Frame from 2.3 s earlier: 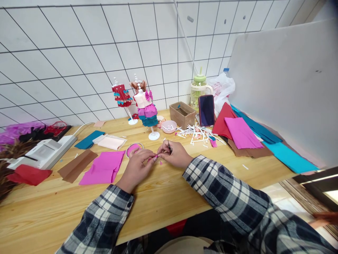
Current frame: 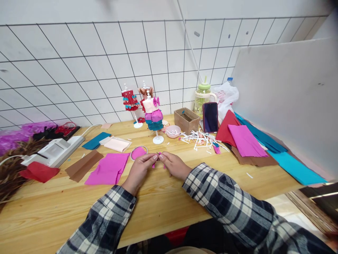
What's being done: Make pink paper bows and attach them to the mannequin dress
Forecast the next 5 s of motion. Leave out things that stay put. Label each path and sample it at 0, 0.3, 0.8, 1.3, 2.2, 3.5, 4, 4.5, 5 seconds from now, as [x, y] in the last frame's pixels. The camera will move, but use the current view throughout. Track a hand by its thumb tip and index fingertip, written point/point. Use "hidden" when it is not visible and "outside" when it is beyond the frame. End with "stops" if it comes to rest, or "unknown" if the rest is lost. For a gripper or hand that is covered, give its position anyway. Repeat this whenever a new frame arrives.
small pink paper bow: [157, 156] [158, 153] [156, 154] [159, 160] [149, 155] [157, 158] [154, 155] [156, 161] [158, 160]
black thread snips: [164, 155] [167, 155] [166, 157] [164, 162] [171, 145] [169, 154] [160, 157] [160, 159] [162, 159]
left hand: [158, 157]/[160, 155] [157, 154]/[160, 151] [153, 153]/[155, 149] [157, 160]/[160, 160] [149, 156]/[151, 157] [157, 157]/[158, 158] [156, 155]/[156, 156] [158, 159]/[158, 159] [159, 160]/[159, 160]
right hand: [159, 155]/[158, 162] [156, 160]/[155, 154] [160, 156]/[158, 159] [163, 162]/[161, 162] [170, 146]/[166, 144] [163, 155]/[161, 152] [162, 158]/[162, 162] [162, 159]/[162, 164] [162, 160]/[163, 166]

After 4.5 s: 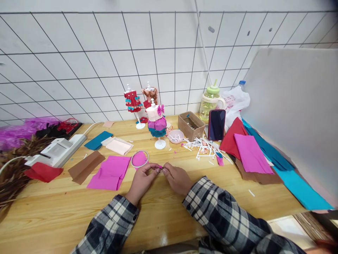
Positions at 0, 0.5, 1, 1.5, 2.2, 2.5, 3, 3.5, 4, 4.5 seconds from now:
black thread snips: [162, 168] [164, 168] [169, 160] [182, 153] stops
left hand: [160, 169]/[160, 167] [161, 170]/[161, 168] [159, 165]/[158, 160] [163, 169]/[161, 166] [163, 169]/[161, 169] [162, 169]/[162, 169] [163, 170]/[162, 170] [160, 167]/[159, 167] [162, 168]/[162, 168] [163, 169]/[163, 171]
right hand: [164, 169]/[164, 173] [164, 169]/[164, 175] [169, 161]/[168, 164] [164, 166]/[162, 163] [164, 169]/[164, 168] [164, 168]/[162, 167] [163, 168]/[164, 169] [164, 168]/[163, 166] [165, 164]/[166, 165] [165, 166]/[166, 167]

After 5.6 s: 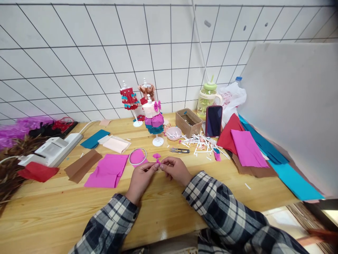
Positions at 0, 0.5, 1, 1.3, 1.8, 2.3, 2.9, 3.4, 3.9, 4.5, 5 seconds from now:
small pink paper bow: [157, 159] [159, 161] [158, 163] [160, 167] [160, 167] [159, 168] [159, 165] [159, 160] [156, 167] [158, 167] [158, 171]
left hand: [160, 165]/[160, 166] [160, 165]/[160, 168] [161, 167]/[162, 166] [162, 170]/[162, 169] [163, 169]/[162, 171] [164, 171]/[163, 173] [160, 166]/[160, 168] [160, 166]/[159, 158] [159, 169]/[159, 166] [161, 169]/[154, 154] [158, 171]/[158, 155]

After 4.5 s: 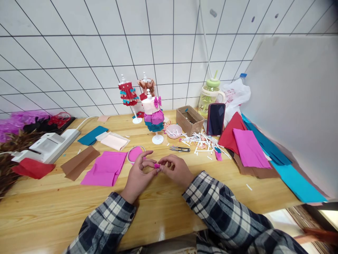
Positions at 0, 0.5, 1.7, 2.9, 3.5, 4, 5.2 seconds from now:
small pink paper bow: [157, 166] [158, 170] [160, 159] [160, 160] [160, 163] stops
black thread snips: [181, 149] [181, 149] [175, 150] [163, 159] [162, 160] [162, 160] [186, 153]
left hand: [160, 168]/[153, 153] [157, 170]/[158, 153] [161, 160]/[162, 160] [161, 160]/[161, 160] [162, 163]/[164, 163] [162, 163]/[164, 163] [163, 162]/[161, 158]
right hand: [159, 168]/[159, 164] [159, 172]/[155, 168] [176, 151]/[178, 149] [164, 162]/[165, 163] [163, 163]/[164, 165] [162, 163]/[164, 166] [163, 161]/[162, 161]

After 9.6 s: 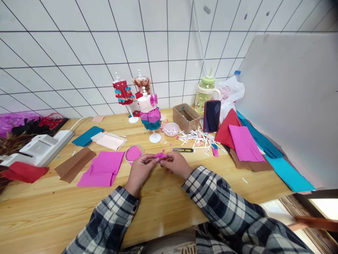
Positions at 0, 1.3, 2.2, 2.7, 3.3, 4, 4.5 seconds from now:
left hand: [161, 158]/[158, 157] [165, 164]/[163, 163] [163, 165]/[161, 168] [158, 160]/[157, 163] [161, 162]/[159, 162] [160, 160]/[160, 157] [160, 160]/[161, 160]
right hand: [160, 162]/[160, 162] [163, 161]/[163, 160] [159, 161]/[163, 161] [159, 161]/[160, 159] [160, 160]/[162, 160] [162, 157]/[163, 157] [173, 151]/[173, 149]

